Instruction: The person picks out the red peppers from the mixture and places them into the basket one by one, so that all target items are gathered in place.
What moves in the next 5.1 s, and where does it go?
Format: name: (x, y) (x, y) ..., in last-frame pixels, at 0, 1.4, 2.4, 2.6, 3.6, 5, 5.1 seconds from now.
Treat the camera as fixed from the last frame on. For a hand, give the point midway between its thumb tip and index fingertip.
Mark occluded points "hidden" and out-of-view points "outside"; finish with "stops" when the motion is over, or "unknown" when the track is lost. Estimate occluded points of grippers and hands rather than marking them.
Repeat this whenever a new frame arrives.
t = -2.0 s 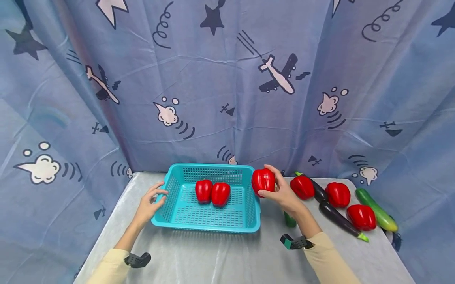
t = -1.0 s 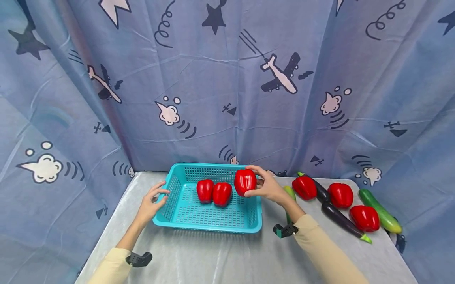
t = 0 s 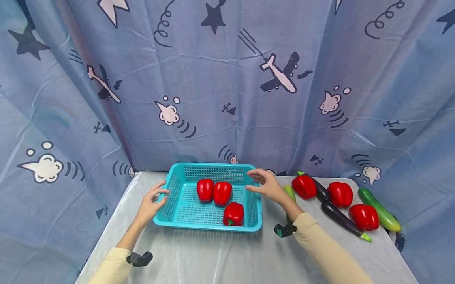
red bell pepper: (233, 215) (232, 214) (228, 214) (227, 210) (229, 194) (236, 184) (237, 184)
right hand: (254, 181) (232, 204) (232, 212) (230, 204) (236, 192) (242, 181) (243, 182)

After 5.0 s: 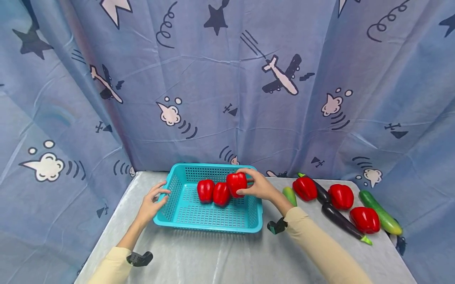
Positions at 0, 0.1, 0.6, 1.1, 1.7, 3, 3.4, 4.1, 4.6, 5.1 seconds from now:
right hand: (243, 183) (244, 183) (247, 182) (248, 185) (255, 180) (305, 184) (314, 181) (312, 178) (309, 178) (309, 182)

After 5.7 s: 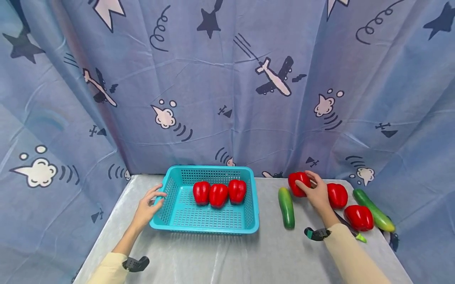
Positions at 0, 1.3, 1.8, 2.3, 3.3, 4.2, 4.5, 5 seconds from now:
red bell pepper: (299, 184) (267, 192) (248, 192) (232, 192) (205, 204) (200, 207) stops
right hand: (309, 176) (278, 182) (258, 184) (242, 186) (214, 197) (208, 199) (207, 201) (207, 203)

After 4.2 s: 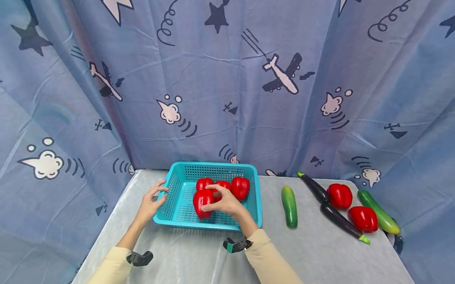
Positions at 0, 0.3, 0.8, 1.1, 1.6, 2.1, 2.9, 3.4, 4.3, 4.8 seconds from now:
red bell pepper: (204, 204) (203, 205) (203, 207) (203, 208) (202, 209) (202, 209) (192, 210) stops
right hand: (212, 196) (211, 198) (210, 200) (211, 201) (211, 202) (210, 204) (210, 204) (208, 202) (221, 193) (245, 193)

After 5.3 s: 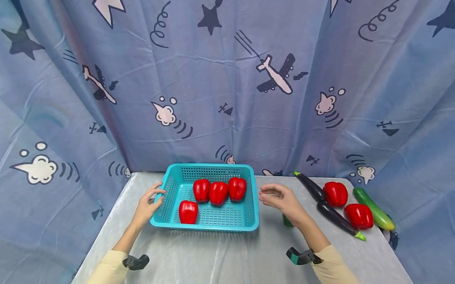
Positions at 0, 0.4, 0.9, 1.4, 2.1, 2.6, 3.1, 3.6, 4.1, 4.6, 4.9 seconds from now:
red bell pepper: (336, 194) (336, 194) (336, 194) (336, 194) (336, 194) (336, 194) (336, 194) (335, 193) (336, 192) (340, 182) (338, 180)
right hand: (268, 192) (293, 199) (324, 206) (351, 206) (357, 196) (350, 187) (348, 188) (343, 189) (343, 188) (350, 179) (350, 178)

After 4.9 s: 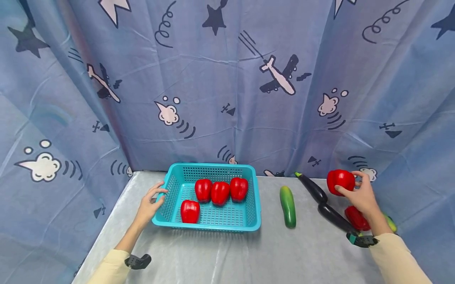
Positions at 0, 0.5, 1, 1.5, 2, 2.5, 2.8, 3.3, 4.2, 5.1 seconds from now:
red bell pepper: (341, 182) (323, 186) (304, 188) (283, 187) (266, 191) (250, 190) (243, 190) (234, 191) (214, 200) (210, 208)
right hand: (352, 179) (331, 180) (315, 181) (291, 185) (275, 187) (258, 187) (251, 186) (240, 186) (221, 192) (216, 199)

